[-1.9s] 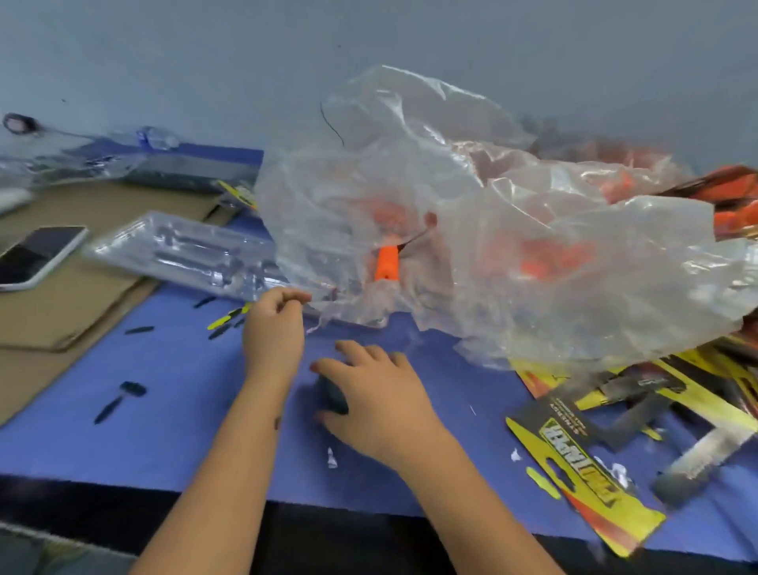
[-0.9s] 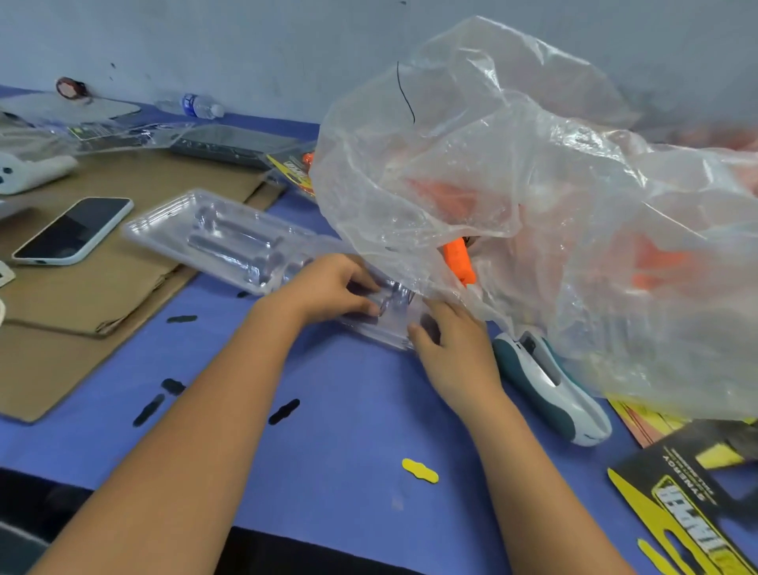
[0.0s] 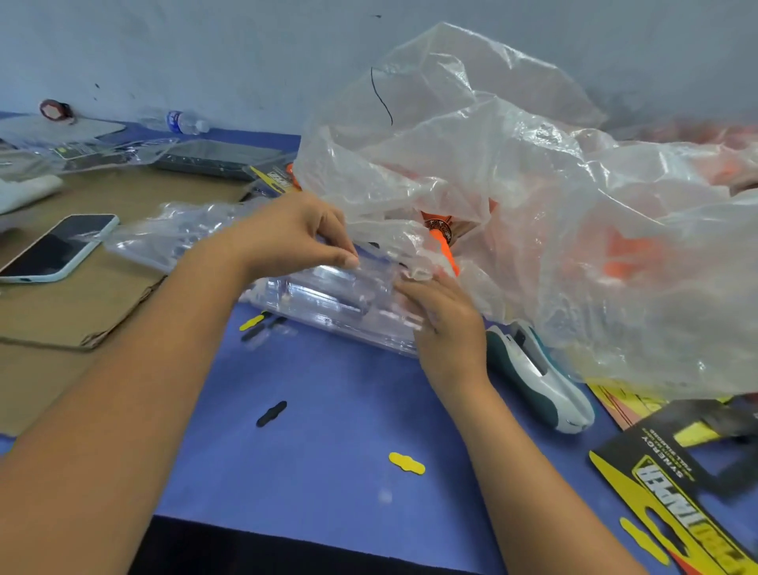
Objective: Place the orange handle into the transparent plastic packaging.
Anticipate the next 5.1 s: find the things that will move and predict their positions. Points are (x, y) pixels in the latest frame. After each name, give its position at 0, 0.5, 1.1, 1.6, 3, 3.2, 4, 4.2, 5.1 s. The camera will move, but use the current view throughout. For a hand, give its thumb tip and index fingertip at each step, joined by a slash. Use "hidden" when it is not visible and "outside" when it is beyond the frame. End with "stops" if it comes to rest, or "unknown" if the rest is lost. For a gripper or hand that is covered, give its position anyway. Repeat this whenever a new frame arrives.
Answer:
clear plastic clamshell package: (284, 270) (270, 391) (279, 414) (280, 382) (270, 397) (270, 397) (274, 372) (278, 369) (286, 373)
orange handlebar grip: (443, 247) (443, 247) (435, 260) (436, 249) (405, 282) (408, 286) (402, 357) (400, 377) (384, 388)
left hand: (356, 260)/(356, 261) (285, 276)/(282, 258) (409, 328)/(411, 323) (420, 323)/(416, 323) (422, 273)/(388, 245) (427, 291)/(405, 245) (349, 338)/(374, 328) (352, 330)/(370, 328) (554, 320)/(571, 321)
right hand: (406, 300)/(394, 281) (451, 347)/(456, 335) (458, 252)/(447, 261) (430, 248)/(435, 272) (437, 311)/(464, 233) (429, 303)/(421, 265) (464, 340)/(475, 378) (460, 362)/(482, 402) (715, 363)/(732, 371)

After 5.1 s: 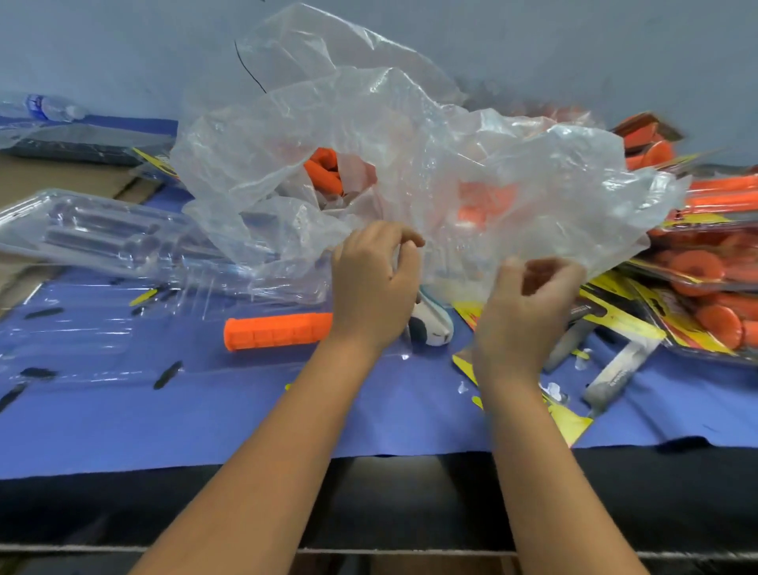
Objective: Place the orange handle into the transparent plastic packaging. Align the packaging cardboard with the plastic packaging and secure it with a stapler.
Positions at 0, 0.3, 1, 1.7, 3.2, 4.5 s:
clear plastic clamshell package: (178, 338) (178, 338) (178, 338) (178, 338) (177, 326) (212, 318)
orange handlebar grip: hidden hidden (474, 206) (515, 225) (263, 286) (260, 284)
black and yellow packaging card: (574, 350) (574, 350) (574, 350) (574, 350) (574, 350) (555, 331)
large translucent plastic bag: (420, 178) (433, 167) (432, 173) (425, 163) (413, 172) (413, 172)
left hand: (406, 244)/(422, 246) (507, 292)/(519, 279) (434, 241)/(452, 237) (490, 210)/(484, 170) (223, 298)/(249, 275) (498, 342)/(483, 357)
right hand: (511, 258)/(524, 262) (524, 221)/(515, 205) (466, 221)/(460, 230) (497, 245)/(514, 283) (346, 262)/(343, 275) (609, 303)/(593, 311)

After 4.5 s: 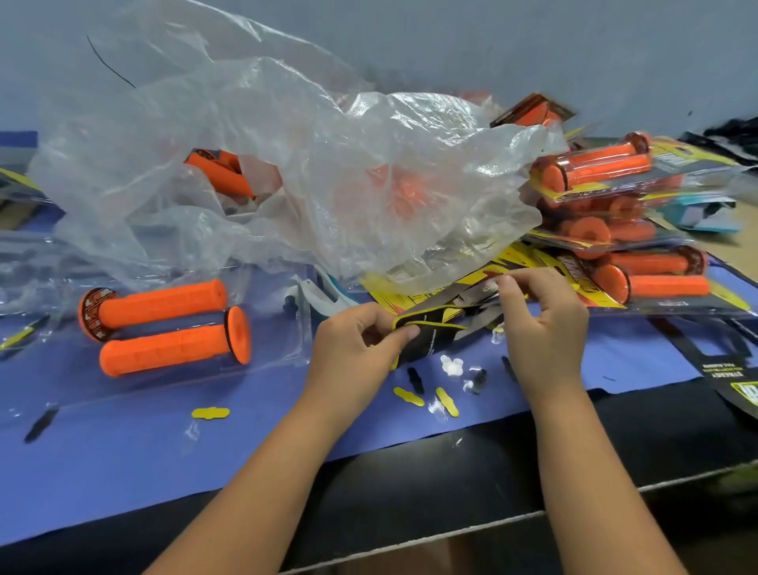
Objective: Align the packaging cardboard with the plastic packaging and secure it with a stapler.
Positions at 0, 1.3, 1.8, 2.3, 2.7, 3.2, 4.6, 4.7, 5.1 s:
clear plastic clamshell package: (107, 338) (107, 338) (107, 338) (107, 338) (107, 338) (93, 366) (183, 319) (206, 308) (204, 298)
orange handlebar grip: (173, 347) (173, 347) (173, 347) (173, 347) (173, 347) (173, 347) (197, 324) (214, 314) (220, 311)
orange handlebar grip: (156, 305) (156, 305) (156, 305) (156, 305) (156, 305) (156, 305) (184, 278) (201, 268) (206, 263)
black and yellow packaging card: (456, 311) hidden hidden (309, 158) (202, 261) (185, 324) (229, 304) (243, 297) (248, 292)
black and yellow packaging card: hidden (482, 349) (474, 304) (436, 323) stops
left hand: (410, 329)/(395, 347) (457, 377)/(468, 354) (458, 370)/(464, 340) (60, 223)/(181, 191) (51, 234)/(89, 242) (75, 292)/(48, 253) (191, 318)/(133, 242) (144, 285)/(84, 238) outside

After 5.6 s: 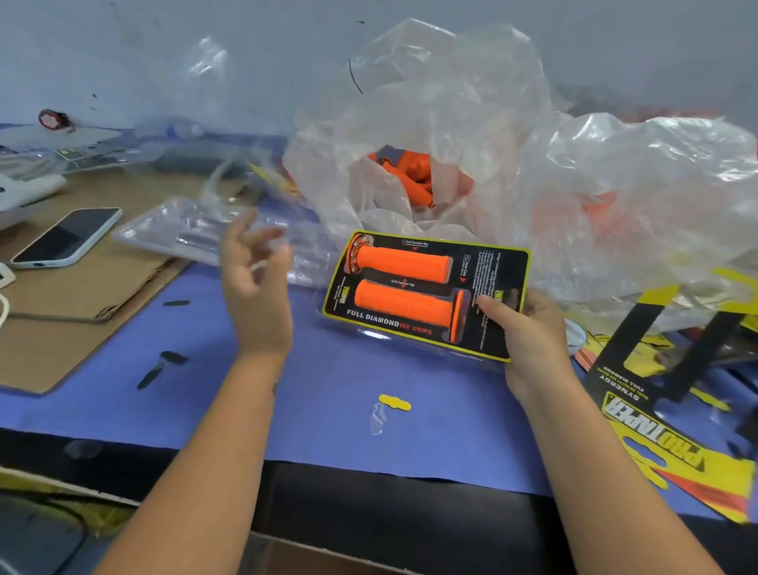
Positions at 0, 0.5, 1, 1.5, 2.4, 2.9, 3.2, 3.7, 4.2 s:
teal and white stapler: (573, 337) (573, 337) (573, 337) (573, 337) (573, 337) (510, 312) (498, 320) (510, 302) (499, 276)
clear plastic clamshell package: (385, 282) (431, 292) (425, 232) (487, 199) (431, 206) (402, 212) (397, 209) (402, 204) (430, 201)
orange handlebar grip: (409, 306) (420, 293) (457, 269) (514, 251) (453, 255) (423, 250) (418, 246) (416, 248) (435, 255)
orange handlebar grip: (400, 262) (405, 258) (411, 231) (485, 193) (413, 211) (385, 211) (378, 209) (379, 203) (402, 203)
black and yellow packaging card: (425, 294) (441, 289) (432, 227) (497, 196) (437, 204) (408, 211) (402, 207) (406, 202) (432, 199)
left hand: (282, 244)/(261, 216) (372, 306)/(408, 263) (391, 232)/(401, 234) (358, 249)/(433, 227) (426, 266)/(438, 270) (398, 266)/(408, 262) (392, 263)/(400, 261) (387, 260)/(399, 268) (402, 262)/(412, 269)
right hand: (479, 294)/(484, 280) (519, 273)/(482, 265) (464, 286)/(461, 291) (510, 273)/(505, 285) (453, 290)/(446, 300) (508, 313)/(528, 292) (472, 338)/(516, 291) (495, 292)/(480, 274) (475, 249)/(473, 255)

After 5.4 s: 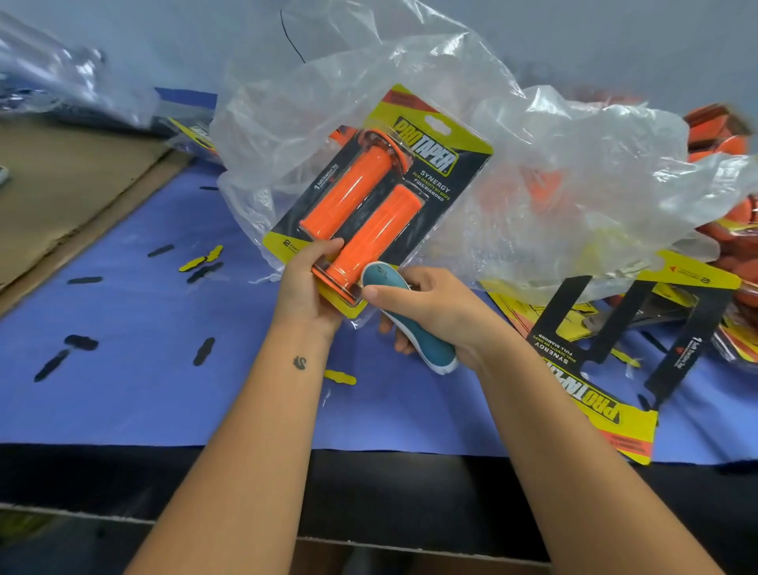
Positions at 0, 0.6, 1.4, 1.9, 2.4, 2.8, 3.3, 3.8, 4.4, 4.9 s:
teal and white stapler: (410, 318) (391, 296) (376, 289) (376, 291) (399, 288) (445, 294) (486, 271) (457, 283) (469, 246) (417, 286)
clear plastic clamshell package: (379, 204) (396, 190) (389, 194) (383, 194) (380, 203) (332, 236) (308, 248) (357, 329) (389, 208) (389, 224)
orange handlebar grip: (373, 239) (384, 213) (378, 214) (368, 214) (360, 217) (304, 237) (318, 218) (382, 300) (418, 210) (406, 222)
orange handlebar grip: (352, 190) (383, 164) (374, 175) (370, 174) (364, 182) (332, 221) (264, 225) (332, 272) (410, 161) (410, 187)
black and yellow packaging card: (379, 200) (396, 186) (389, 190) (383, 190) (380, 199) (335, 233) (311, 246) (356, 327) (389, 205) (389, 220)
left hand: (346, 240)/(351, 242) (321, 214)/(358, 223) (348, 203)/(349, 228) (359, 227)/(336, 230) (335, 222)/(332, 233) (287, 240)/(293, 245) (249, 226)/(269, 210) (307, 242)/(320, 250) (253, 211)/(319, 222) (347, 259)/(326, 240)
right hand: (360, 290)/(373, 297) (366, 243)/(360, 279) (349, 245)/(347, 280) (345, 250)/(347, 280) (370, 247)/(364, 281) (427, 259)/(396, 288) (498, 217)/(442, 218) (454, 241)/(416, 254) (496, 195)/(456, 193) (411, 235)/(373, 263)

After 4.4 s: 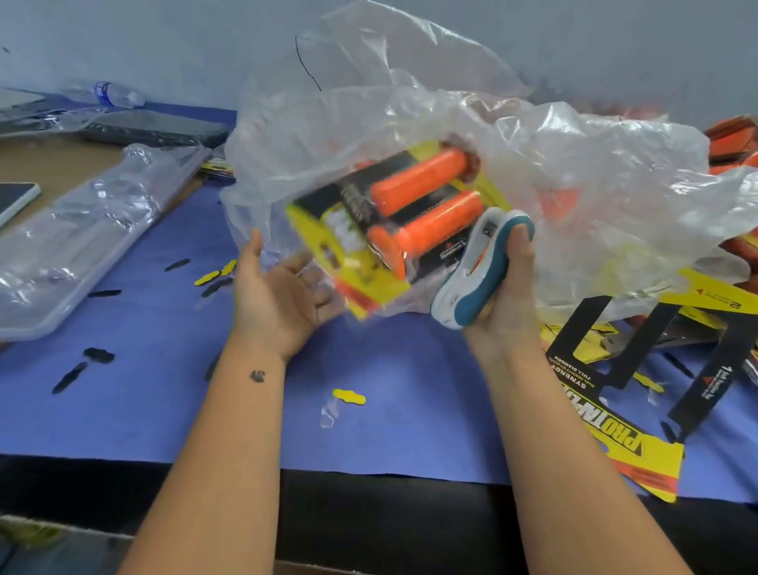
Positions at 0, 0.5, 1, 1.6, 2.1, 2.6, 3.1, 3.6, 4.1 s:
teal and white stapler: (480, 268) (427, 308) (412, 325) (383, 313) (367, 293) (370, 302) (372, 308) (367, 310) (379, 310)
orange handlebar grip: (429, 228) (417, 239) (412, 238) (412, 238) (411, 236) (408, 239) (412, 241) (410, 241) (418, 240)
orange handlebar grip: (422, 179) (421, 204) (422, 205) (418, 207) (413, 207) (411, 210) (416, 215) stops
left hand: (266, 228)/(331, 238) (358, 275)/(338, 255) (347, 255)/(343, 257) (347, 261)/(342, 262) (324, 236)/(328, 248) (353, 224)/(348, 268) (350, 232)/(348, 266) (349, 228)/(367, 255) (369, 236)/(372, 259)
right hand: (508, 214)/(468, 210) (421, 253)/(384, 280) (392, 262)/(370, 317) (363, 260)/(344, 297) (354, 236)/(323, 272) (347, 245)/(335, 268) (343, 254)/(340, 276) (343, 258)/(344, 283) (350, 252)/(343, 277)

